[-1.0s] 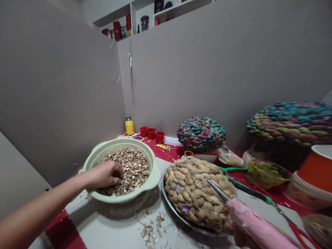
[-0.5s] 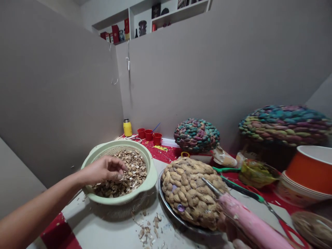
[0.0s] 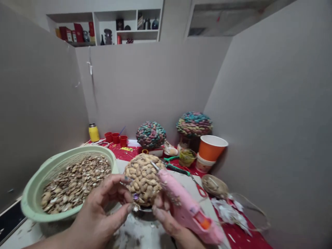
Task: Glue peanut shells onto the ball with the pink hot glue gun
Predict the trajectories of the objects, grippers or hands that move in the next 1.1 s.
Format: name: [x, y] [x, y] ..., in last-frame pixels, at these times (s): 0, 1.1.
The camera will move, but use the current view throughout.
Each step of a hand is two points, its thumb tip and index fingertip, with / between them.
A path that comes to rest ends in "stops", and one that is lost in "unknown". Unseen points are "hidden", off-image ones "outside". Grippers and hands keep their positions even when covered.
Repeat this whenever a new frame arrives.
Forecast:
peanut shell piece: [134, 205] [150, 213]
left hand: [133, 206]/[129, 186] [150, 212]/[149, 207]
right hand: [159, 212]/[158, 203] [159, 203]/[158, 205]

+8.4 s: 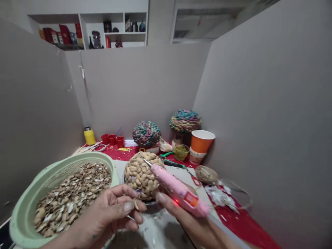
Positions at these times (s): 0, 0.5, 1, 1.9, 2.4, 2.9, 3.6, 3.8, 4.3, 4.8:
pink hot glue gun: hidden [188, 213] [190, 212] [188, 240] [194, 220] [187, 220] [186, 221] [196, 214] [189, 236] [180, 248]
peanut shell piece: [136, 205] [167, 221] [169, 220] [165, 223] [167, 218] [168, 223] [166, 221] [165, 216] [145, 207] [143, 208]
left hand: [135, 205]/[136, 199] [171, 224]/[161, 212] [175, 226]/[166, 220] [171, 229]/[160, 220] [169, 221]/[162, 214] [169, 225]/[165, 216] [169, 222]/[161, 218] [165, 216]/[155, 211] [144, 205]/[135, 200] [143, 208]/[135, 202]

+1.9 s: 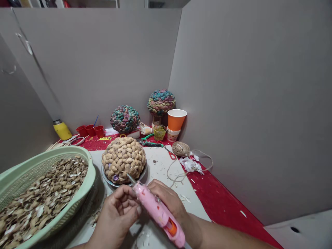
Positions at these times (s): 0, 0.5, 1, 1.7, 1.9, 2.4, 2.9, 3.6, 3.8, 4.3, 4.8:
pink hot glue gun: [157, 212] [165, 192] [160, 193] [159, 195] [166, 187] [159, 208] [153, 220] stops
peanut shell piece: [139, 202] [141, 197] [142, 201] [141, 200] [137, 197] [119, 193] [118, 195] stops
left hand: [144, 206]/[136, 200] [142, 199]/[137, 195] [142, 203]/[140, 196] [142, 201]/[136, 198] [137, 197]/[129, 194] [117, 191]/[109, 189] [117, 194]/[109, 191] [118, 196]/[112, 192] stops
right hand: [150, 215]/[148, 206] [147, 193]/[149, 191] [144, 196]/[148, 194] [144, 197]/[151, 198] [149, 190]/[155, 193] [149, 220]/[156, 216] [142, 229]/[156, 223] [142, 229]/[154, 224] [142, 226]/[154, 224] stops

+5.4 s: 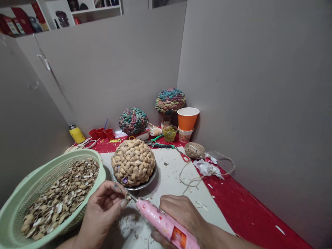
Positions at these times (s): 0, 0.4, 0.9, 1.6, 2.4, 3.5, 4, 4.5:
pink hot glue gun: [163, 224] [163, 224] [163, 223] [163, 226] [163, 228] [164, 226] [181, 157] [151, 140]
peanut shell piece: [128, 197] [127, 195] [126, 194] [127, 194] [128, 195] [128, 199] [111, 190] [130, 180]
left hand: [125, 199]/[119, 194] [124, 198]/[117, 193] [123, 197]/[116, 193] [124, 196]/[118, 193] [125, 198]/[120, 193] [126, 200]/[119, 194] [107, 195]/[95, 195] [128, 183]/[131, 182]
right hand: [152, 229]/[165, 228] [150, 228]/[163, 226] [151, 227]/[164, 226] [151, 231]/[165, 230] [150, 231]/[166, 230] [151, 227]/[167, 229] [163, 163]/[161, 164] [142, 145]/[142, 147]

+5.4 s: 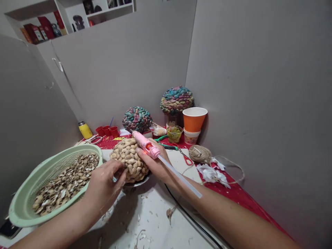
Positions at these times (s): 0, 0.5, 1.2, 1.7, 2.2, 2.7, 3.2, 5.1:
pink hot glue gun: [145, 145] [145, 145] [146, 145] [146, 146] [146, 146] [145, 146] [152, 141] [154, 139]
left hand: [123, 171]/[126, 173] [121, 171]/[123, 171] [123, 166]/[113, 148] [124, 165]/[117, 149] [123, 166]/[116, 149] [122, 167]/[114, 150] [125, 183]/[109, 157] [125, 179]/[114, 162]
right hand: [139, 149]/[142, 152] [139, 149]/[140, 150] [139, 149]/[139, 150] [139, 149]/[138, 151] [139, 149]/[139, 151] [139, 149]/[139, 152] [142, 144]/[142, 146] [144, 142]/[144, 142]

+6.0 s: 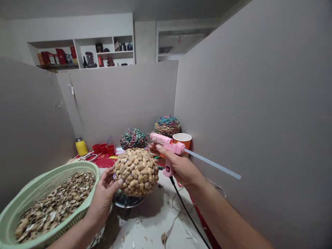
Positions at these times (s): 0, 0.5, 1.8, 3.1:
pink hot glue gun: [167, 145] [184, 135] [187, 137] [156, 154]
ball covered in unpainted peanut shells: [136, 172] [134, 162] [108, 142] [131, 171]
left hand: [122, 178]/[116, 169] [115, 169]/[117, 162] [99, 156]/[112, 147] [122, 188]/[115, 174]
right hand: [155, 145]/[152, 145] [171, 135]/[169, 133] [174, 134]/[171, 132] [147, 153]/[147, 155]

